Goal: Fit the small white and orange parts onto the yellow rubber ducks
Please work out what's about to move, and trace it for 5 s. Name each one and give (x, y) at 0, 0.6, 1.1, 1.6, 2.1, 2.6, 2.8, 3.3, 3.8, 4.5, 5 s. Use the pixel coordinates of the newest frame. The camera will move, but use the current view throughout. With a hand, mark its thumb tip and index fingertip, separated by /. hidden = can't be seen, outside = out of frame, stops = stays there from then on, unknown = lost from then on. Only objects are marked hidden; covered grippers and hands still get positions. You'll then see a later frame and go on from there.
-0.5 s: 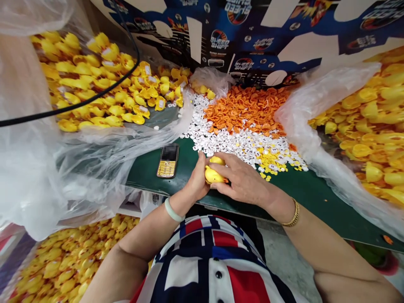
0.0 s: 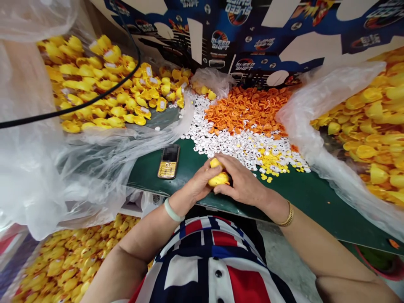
yellow duck half with white mechanism: (217, 178) (223, 169) (217, 164) (216, 170) (213, 172) (210, 174) (211, 169) (217, 167) (224, 163) (224, 168) (233, 168)
plain yellow duck half shell: (218, 175) (225, 166) (219, 165) (219, 171) (215, 173) (212, 175) (213, 171) (218, 168) (224, 165) (224, 170) (233, 170)
left hand: (222, 167)/(225, 159) (230, 177)/(224, 156) (223, 166)/(214, 150) (221, 163)/(216, 159) (208, 153)/(208, 156) (209, 154)/(209, 154) (210, 158)/(207, 151) (223, 169)/(215, 151) (214, 163)/(211, 161) (214, 165)/(212, 169) (222, 173)/(219, 176)
right hand: (215, 188)/(214, 158) (222, 176)/(219, 162) (219, 182)/(219, 155) (213, 184)/(216, 163) (211, 187)/(214, 163) (212, 187)/(211, 169) (209, 194)/(213, 164) (221, 177)/(216, 163) (221, 173)/(219, 160) (226, 170)/(218, 169) (234, 169)/(230, 171)

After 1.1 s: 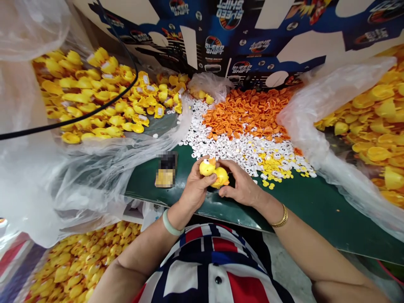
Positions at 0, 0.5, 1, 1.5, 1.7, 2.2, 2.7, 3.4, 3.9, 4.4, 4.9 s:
yellow duck half with white mechanism: (213, 173) (213, 180) (209, 182) (207, 184) (208, 179) (214, 176) (221, 172) (221, 178) (230, 177) (231, 175) (222, 184)
plain yellow duck half shell: (215, 174) (216, 181) (211, 183) (208, 185) (209, 180) (215, 177) (221, 174) (221, 179) (230, 178) (231, 176) (222, 186)
left hand: (218, 176)/(210, 158) (217, 172)/(212, 168) (203, 162)/(204, 165) (204, 163)/(206, 162) (205, 167)/(203, 160) (219, 179)/(211, 159) (210, 172)/(208, 170) (210, 174)/(208, 179) (219, 183)/(216, 186) (229, 226)/(220, 223) (209, 183)/(211, 172)
right hand: (215, 193)/(216, 163) (210, 194)/(213, 172) (207, 198)/(210, 172) (208, 198)/(208, 178) (206, 205)/(210, 173) (217, 187)/(213, 171) (218, 182)/(216, 168) (223, 180)/(216, 177) (231, 179)/(227, 180) (236, 173)/(225, 182) (223, 189)/(217, 185)

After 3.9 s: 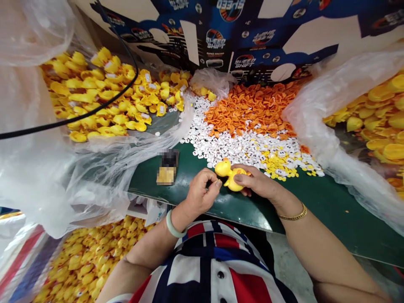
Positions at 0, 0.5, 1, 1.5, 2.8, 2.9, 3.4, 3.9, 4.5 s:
yellow duck half with white mechanism: (232, 175) (232, 173) (222, 183) (215, 185) (210, 184) (208, 185) (208, 187) (213, 188) (211, 198)
plain yellow duck half shell: (232, 177) (232, 175) (223, 184) (215, 186) (209, 185) (207, 186) (206, 190) (211, 192) (209, 201)
left hand: (219, 181)/(216, 184) (228, 224)/(220, 221) (210, 181)/(212, 170) (217, 189)/(211, 170) (217, 192)/(205, 169) (216, 191)/(205, 171) (219, 196)/(209, 172) (223, 199)/(211, 173) (221, 209)/(217, 185)
right hand: (232, 177)/(229, 178) (237, 171)/(226, 180) (223, 187)/(218, 183) (213, 202)/(210, 180) (209, 196)/(209, 175) (207, 200)/(208, 175) (208, 199)/(204, 174) (211, 210)/(209, 179) (215, 175)/(212, 181)

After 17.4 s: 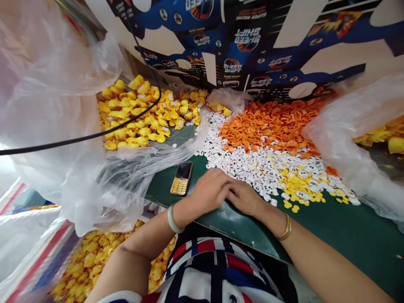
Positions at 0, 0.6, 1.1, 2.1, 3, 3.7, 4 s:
black and gold mobile phone: (182, 178) (162, 173) stops
small orange duck beak: hidden hidden hidden hidden (230, 195) (206, 190) (212, 188)
left hand: (231, 188)/(233, 187) (192, 159)/(187, 147) (217, 137)/(210, 132) (238, 145)/(234, 148) (232, 198)/(230, 195) (207, 192)/(210, 186) (215, 190)/(210, 187)
right hand: (222, 189)/(218, 191) (220, 189)/(217, 191) (220, 189)/(217, 191) (223, 187)/(218, 187) (234, 197)/(229, 196) (221, 191)/(221, 190) (221, 194)/(218, 193)

